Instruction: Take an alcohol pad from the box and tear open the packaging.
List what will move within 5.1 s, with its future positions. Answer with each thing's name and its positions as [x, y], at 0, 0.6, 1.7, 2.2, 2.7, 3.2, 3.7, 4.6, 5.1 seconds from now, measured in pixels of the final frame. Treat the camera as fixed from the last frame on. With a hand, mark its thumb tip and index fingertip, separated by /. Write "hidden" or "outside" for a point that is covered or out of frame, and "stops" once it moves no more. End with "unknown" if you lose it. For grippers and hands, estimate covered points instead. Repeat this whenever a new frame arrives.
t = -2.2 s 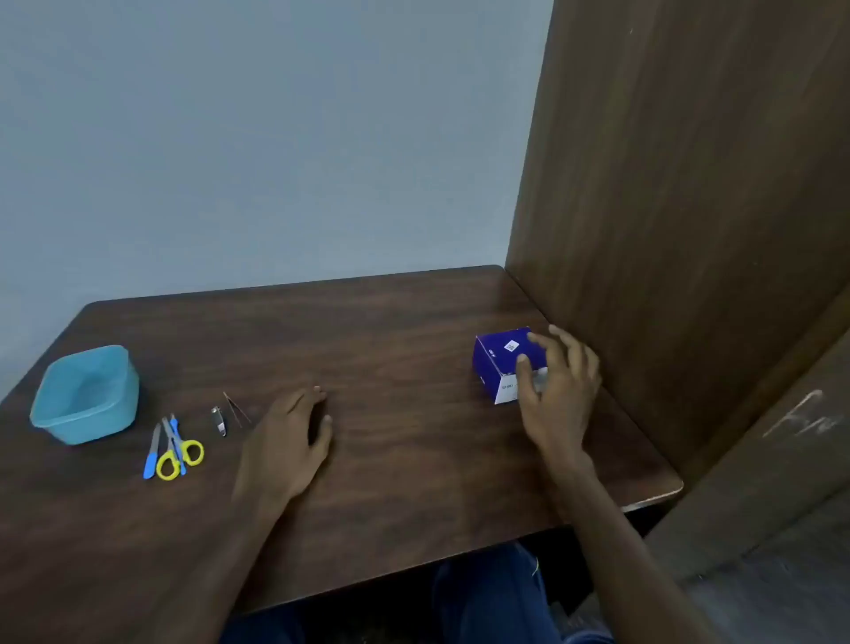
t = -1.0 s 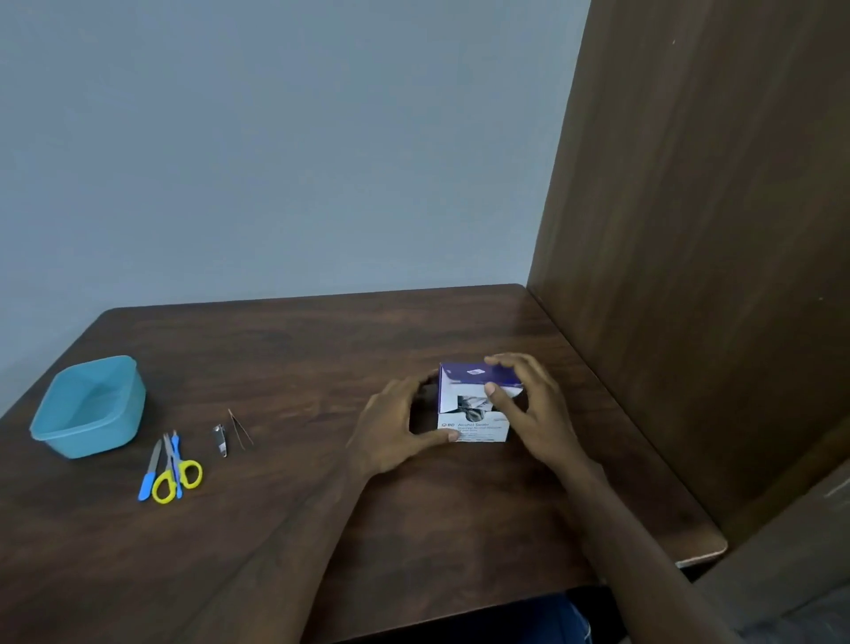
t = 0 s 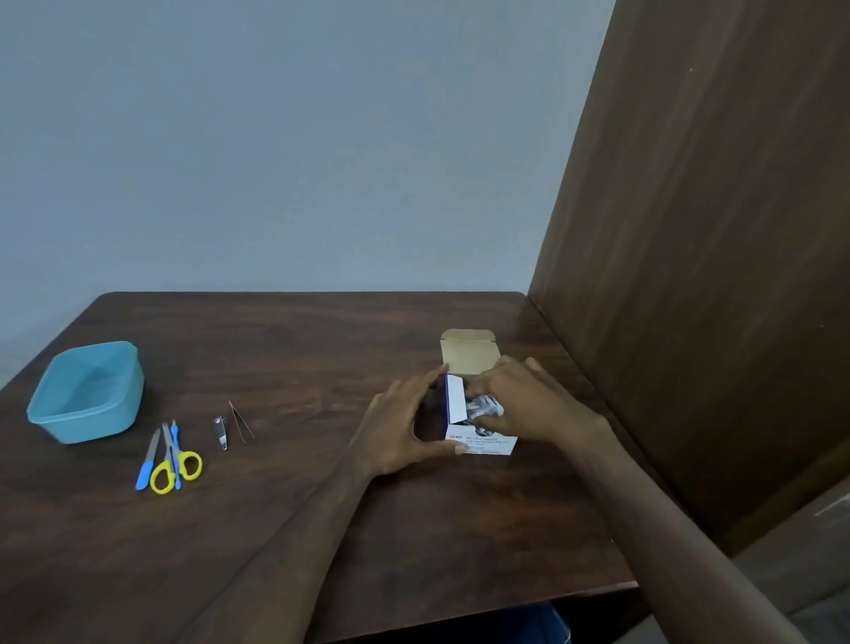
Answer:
purple and white cardboard box: [478, 414] [480, 413] [479, 412] [489, 410] [519, 404] stops
white printed alcohol pad packet: [485, 405] [519, 360] hidden [540, 440] [510, 459] [353, 380] [359, 367] [372, 384] [416, 369]
left hand: [465, 448]/[447, 361] [468, 453]/[430, 355] [469, 449]/[443, 362] [485, 446]/[448, 364] [474, 442]/[439, 361] [322, 350]/[336, 358] [360, 368]/[363, 360] [364, 383]/[356, 383] [411, 366]/[404, 361]
right hand: [473, 409]/[461, 389] [528, 357]/[522, 350] [524, 443]/[488, 401] [546, 434]/[544, 419] [514, 453]/[512, 444] [364, 379]/[373, 379] [382, 369]/[382, 371] [418, 359]/[419, 352] [432, 345]/[432, 348]

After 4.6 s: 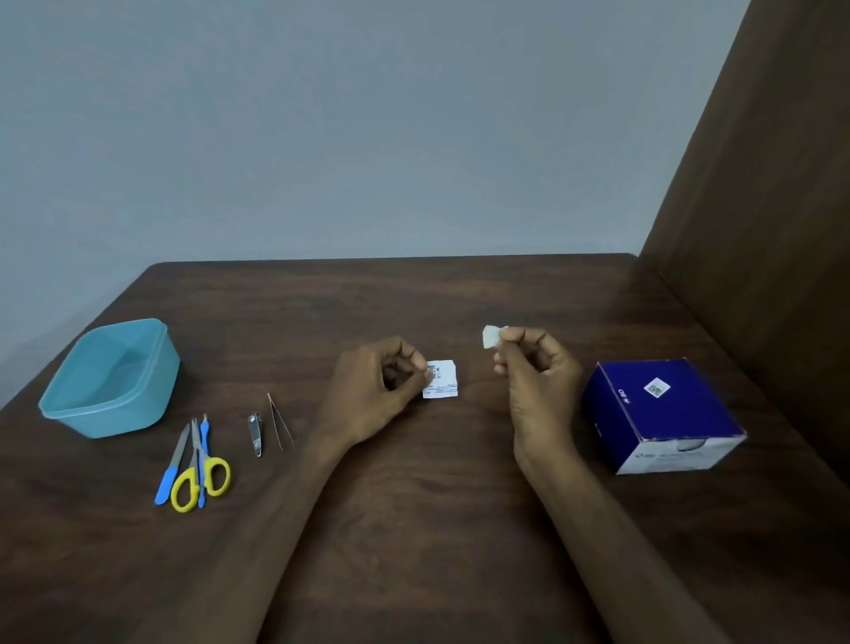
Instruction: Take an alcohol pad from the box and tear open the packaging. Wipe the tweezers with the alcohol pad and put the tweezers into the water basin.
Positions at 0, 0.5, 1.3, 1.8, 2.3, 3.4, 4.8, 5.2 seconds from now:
white printed alcohol pad packet: [440, 378] [501, 359] [488, 361] [478, 363] stops
small white alcohol pad: [493, 336] [516, 330] [451, 353] [422, 374] [422, 371] [423, 348] [409, 350] [412, 350]
metal tweezers: [279, 421] [279, 421] [279, 421] [279, 421] [316, 388] [398, 341] stops
left hand: [428, 373]/[419, 373] [490, 352]/[480, 345] [364, 361]/[361, 358] [253, 405]/[250, 401] [313, 384]/[297, 388] [388, 332]/[386, 335] [380, 331]/[380, 338] [376, 328]/[378, 336]
right hand: [501, 344]/[504, 335] [522, 326]/[523, 329] [447, 350]/[453, 346] [415, 371]/[420, 369] [417, 369]/[423, 370] [409, 356]/[415, 342] [417, 352]/[415, 353] [418, 355]/[417, 355]

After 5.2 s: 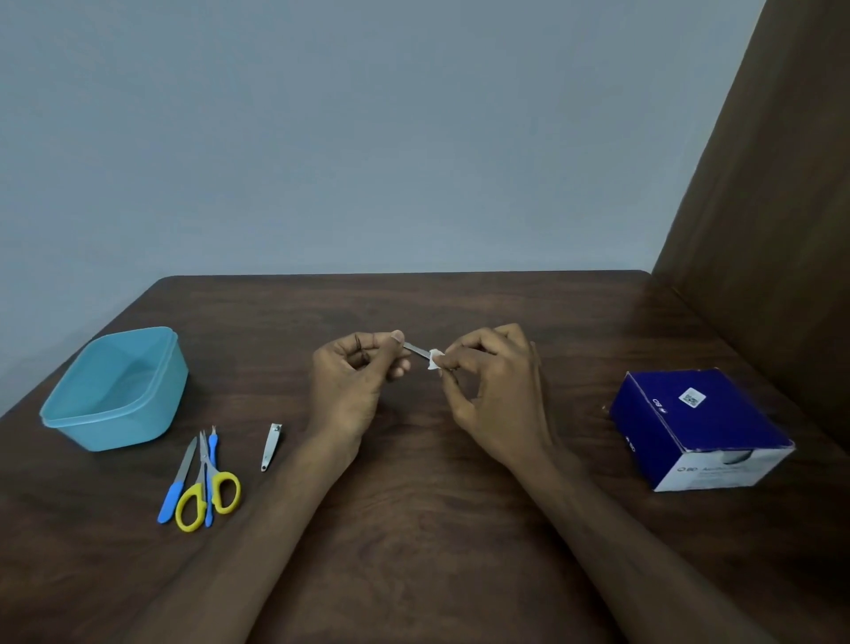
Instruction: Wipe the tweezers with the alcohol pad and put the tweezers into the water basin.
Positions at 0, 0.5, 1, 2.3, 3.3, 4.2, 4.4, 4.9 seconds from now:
small white alcohol pad: [436, 359] [438, 355] [446, 352] [441, 357] [451, 376] [433, 360] [429, 359] [437, 365]
right hand: [442, 364]/[441, 365] [445, 362]/[444, 362] [454, 362]/[452, 358] [443, 357]/[446, 360] [433, 381]/[450, 377] [437, 354]/[440, 354] [434, 355]/[437, 355] [443, 359]/[444, 357]

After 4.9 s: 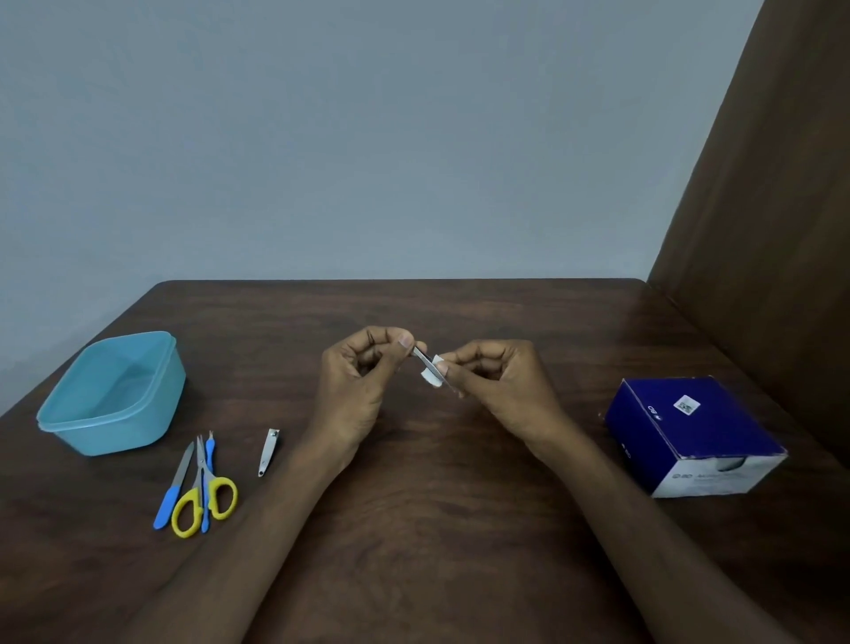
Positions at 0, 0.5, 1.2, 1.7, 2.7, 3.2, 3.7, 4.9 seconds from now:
small white alcohol pad: [434, 372] [438, 374] [463, 354] [445, 366] [440, 340] [476, 323] [472, 332] [457, 347]
metal tweezers: [430, 367] [429, 360] [438, 356] [439, 362] [443, 332] [460, 357] [453, 356] [447, 354]
left hand: [407, 340]/[410, 344] [422, 356]/[415, 354] [412, 346]/[416, 349] [415, 349]/[419, 346] [450, 379]/[451, 366] [449, 381]/[449, 379] [441, 365]/[445, 374] [435, 362]/[440, 366]
right hand: [441, 366]/[442, 363] [439, 367]/[440, 365] [472, 351]/[466, 342] [443, 376]/[439, 363] [435, 348]/[442, 336] [465, 330]/[473, 322] [463, 337]/[470, 329] [451, 347]/[472, 328]

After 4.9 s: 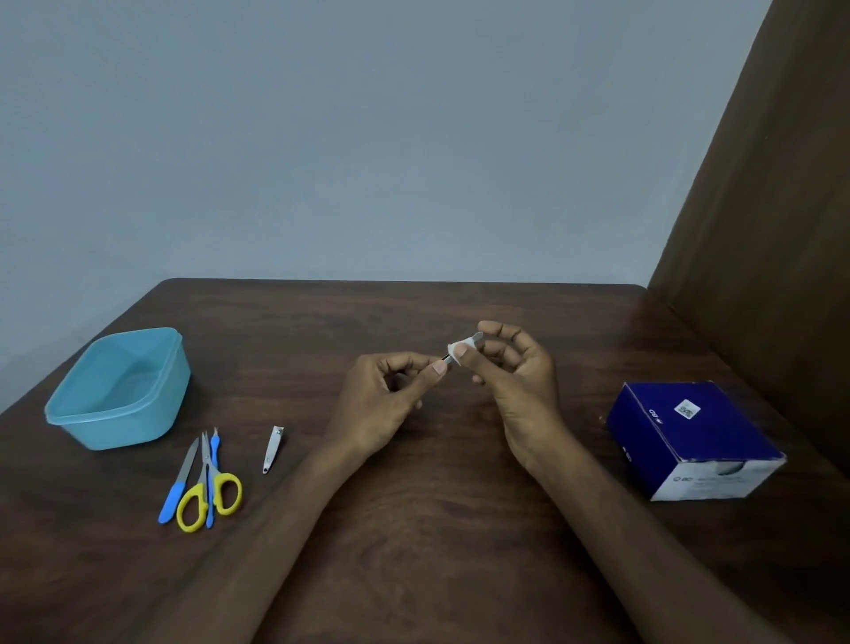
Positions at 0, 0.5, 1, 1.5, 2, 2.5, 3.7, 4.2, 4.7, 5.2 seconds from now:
small white alcohol pad: [461, 349] [472, 345] [475, 340] [439, 362] [447, 357] [497, 340] [448, 353] [444, 363] [450, 367] [456, 371]
metal tweezers: [452, 356] [451, 359] [446, 354] [433, 363] [439, 362] [452, 352] [453, 354] [455, 358] [447, 369] [414, 348]
left hand: [440, 363]/[444, 368] [443, 368]/[446, 367] [436, 363]/[440, 355] [437, 364]/[438, 355] [437, 367]/[441, 354] [433, 359]/[435, 348] [440, 366]/[444, 369] [448, 375]/[451, 380] [441, 359]/[438, 341] [393, 326]/[392, 322]
right hand: [455, 349]/[476, 331] [463, 343]/[480, 333] [471, 337]/[484, 336] [451, 358]/[452, 357] [456, 353]/[457, 349] [505, 334]/[508, 324] [455, 366]/[458, 352] [449, 376]/[445, 365] [447, 380]/[449, 344] [457, 369]/[459, 350]

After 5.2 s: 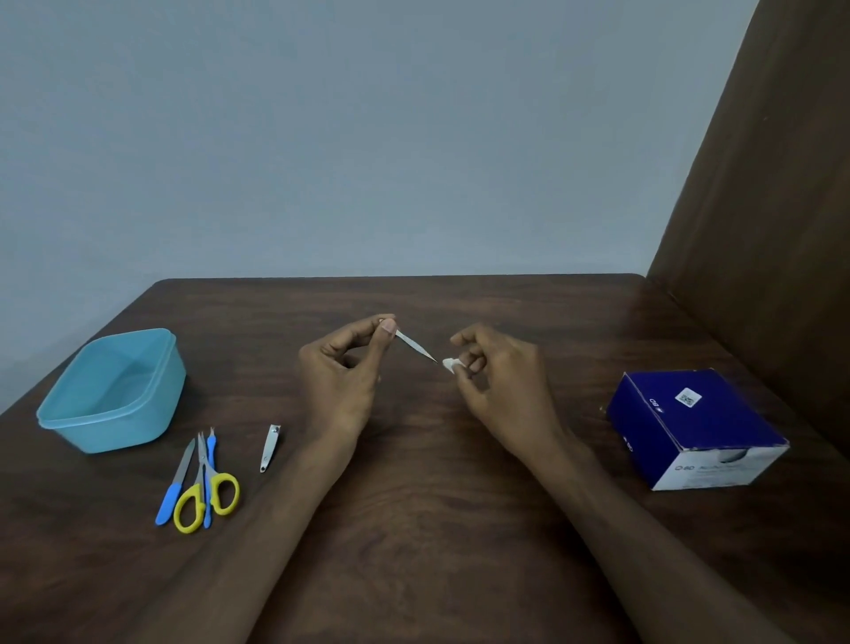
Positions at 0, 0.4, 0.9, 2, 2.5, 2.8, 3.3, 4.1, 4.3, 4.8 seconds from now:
small white alcohol pad: [453, 365] [455, 354] [419, 389] [420, 393] [423, 387] [449, 355] [440, 364] [444, 361] [444, 364] [452, 382]
metal tweezers: [410, 343] [410, 352] [404, 367] [420, 393] [419, 394] [445, 355] [438, 364] [441, 360] [444, 361] [457, 355]
left hand: [388, 321]/[387, 317] [387, 318]/[386, 331] [389, 328]/[384, 350] [425, 343]/[407, 371] [425, 340]/[418, 364] [439, 361]/[442, 348] [431, 360]/[431, 364] [433, 360]/[430, 361] [436, 366]/[434, 365] [443, 383]/[440, 379]
right hand: [455, 363]/[456, 344] [453, 350]/[459, 353] [420, 383]/[429, 381] [427, 394]/[428, 392] [424, 388]/[426, 390] [447, 362]/[444, 362] [446, 364]/[437, 367] [435, 372]/[439, 367] [435, 370]/[444, 368] [448, 359]/[457, 360]

